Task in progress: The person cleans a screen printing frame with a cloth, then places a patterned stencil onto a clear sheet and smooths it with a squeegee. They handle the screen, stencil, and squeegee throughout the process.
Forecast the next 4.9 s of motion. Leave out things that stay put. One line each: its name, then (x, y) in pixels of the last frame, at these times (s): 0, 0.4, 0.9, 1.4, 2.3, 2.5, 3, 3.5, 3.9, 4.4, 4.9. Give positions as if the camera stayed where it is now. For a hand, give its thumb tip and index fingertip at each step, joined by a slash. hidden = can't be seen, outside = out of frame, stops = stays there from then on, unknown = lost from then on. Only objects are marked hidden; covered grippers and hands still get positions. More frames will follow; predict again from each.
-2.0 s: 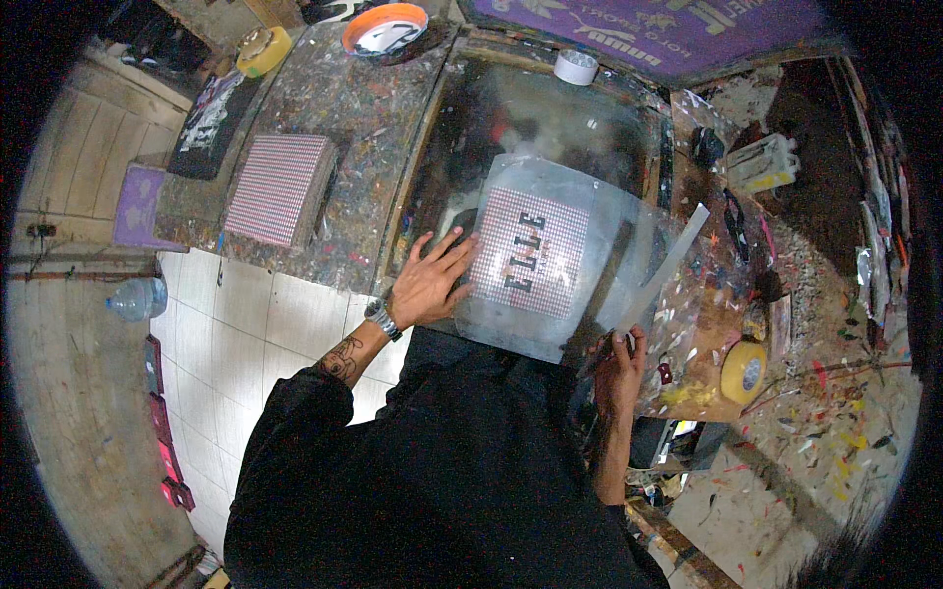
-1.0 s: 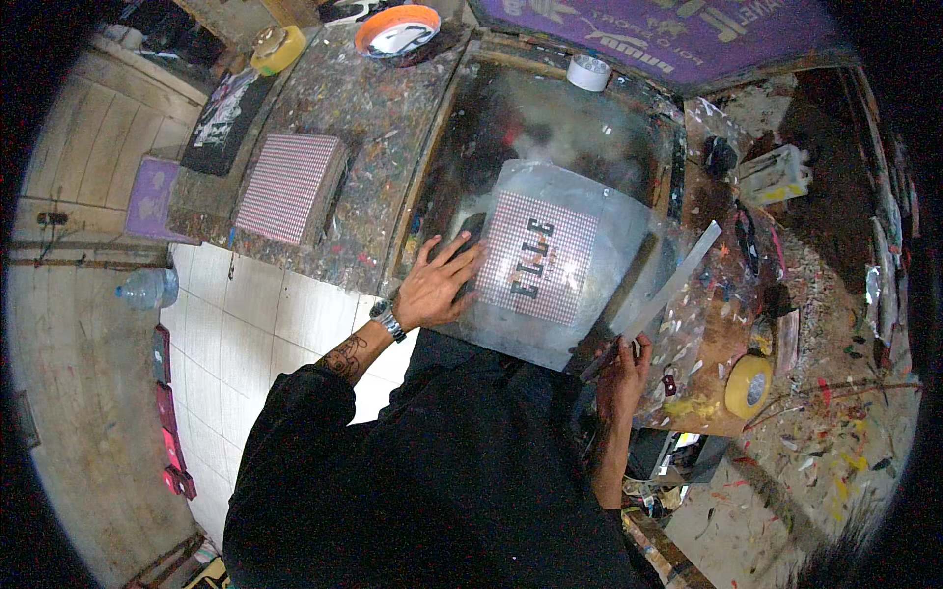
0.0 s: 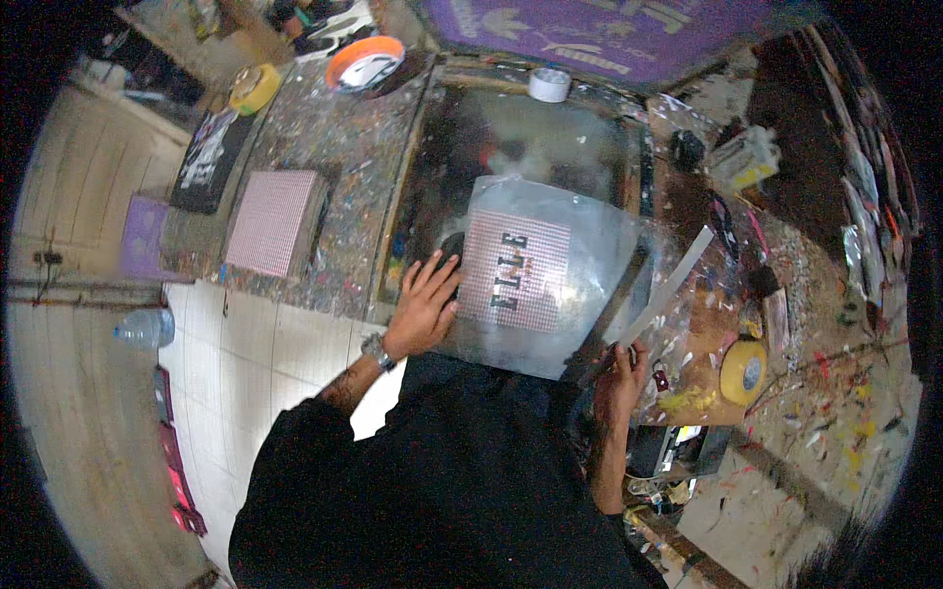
clear plastic sheet with ELLE lettering: (557, 280) (637, 304) (701, 316) stops
metal ruler: (667, 289) (670, 390) (633, 411) hidden hidden hidden hidden hidden hidden hidden hidden
left hand: (460, 304)/(467, 270) (593, 311)/(606, 276) (641, 334)/(648, 290) (622, 362)/(644, 331) (464, 288)/(474, 249) stops
right hand: (620, 345)/(629, 339) (631, 435)/(630, 433) (628, 448)/(633, 444) (796, 351)/(800, 352) (592, 241)/(585, 228) (590, 241)/(585, 228) (588, 303)/(583, 291) (572, 352)/(568, 334) (564, 365)/(559, 336) (510, 357)/(502, 327) (491, 347)/(468, 319)

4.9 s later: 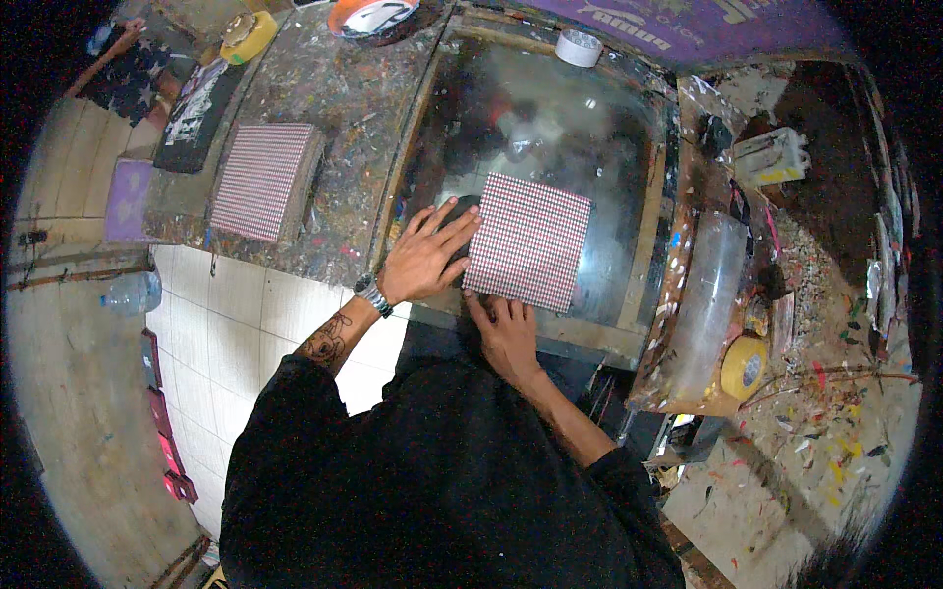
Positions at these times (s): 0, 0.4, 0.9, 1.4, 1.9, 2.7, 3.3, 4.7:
purple screen printing frame: (678, 24) (678, 24) outside outside (619, 133) (538, 171) (535, 170) (530, 176)
white tape roll: (578, 47) (578, 47) (579, 48) (761, 224) (761, 232) (761, 245) stops
small squeegee: (782, 320) (782, 320) (782, 320) (782, 320) (777, 310) (551, 169) (532, 283) (531, 270)
right hand: (490, 321)/(467, 292) (502, 318)/(501, 293) (562, 71)/(567, 56) (751, 224)/(760, 221) (776, 319)/(772, 303) (531, 183)/(550, 161) (523, 293)/(532, 273) (538, 279)/(535, 256)

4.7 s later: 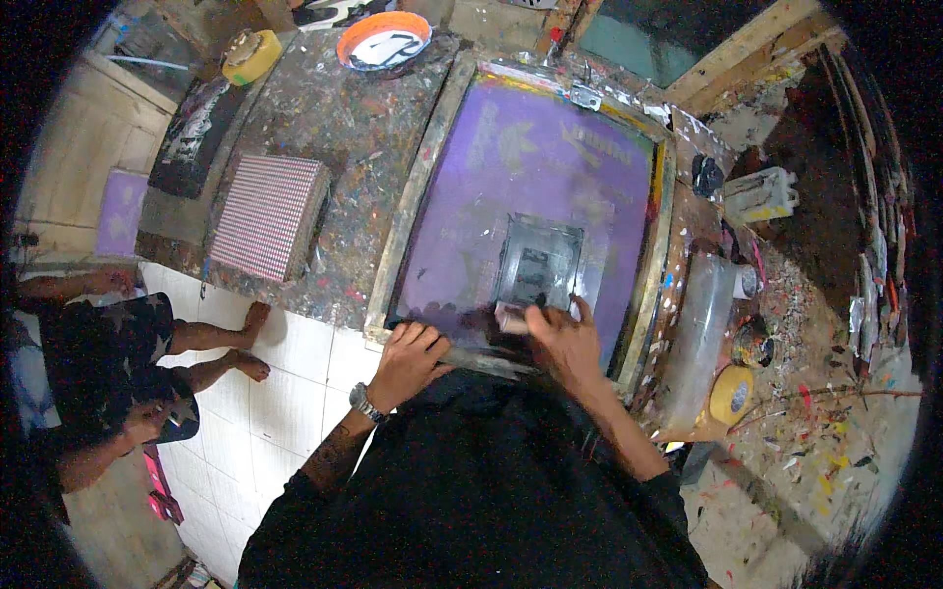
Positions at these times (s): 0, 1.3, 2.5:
purple screen printing frame: (528, 221) (528, 221) (573, 200)
small squeegee: (530, 318) (535, 317) (684, 365)
left hand: (449, 366)/(444, 343) (444, 368)/(441, 345) (468, 289)/(437, 224)
right hand: (535, 324)/(533, 302) (531, 326)/(536, 309) (599, 304)/(709, 254)

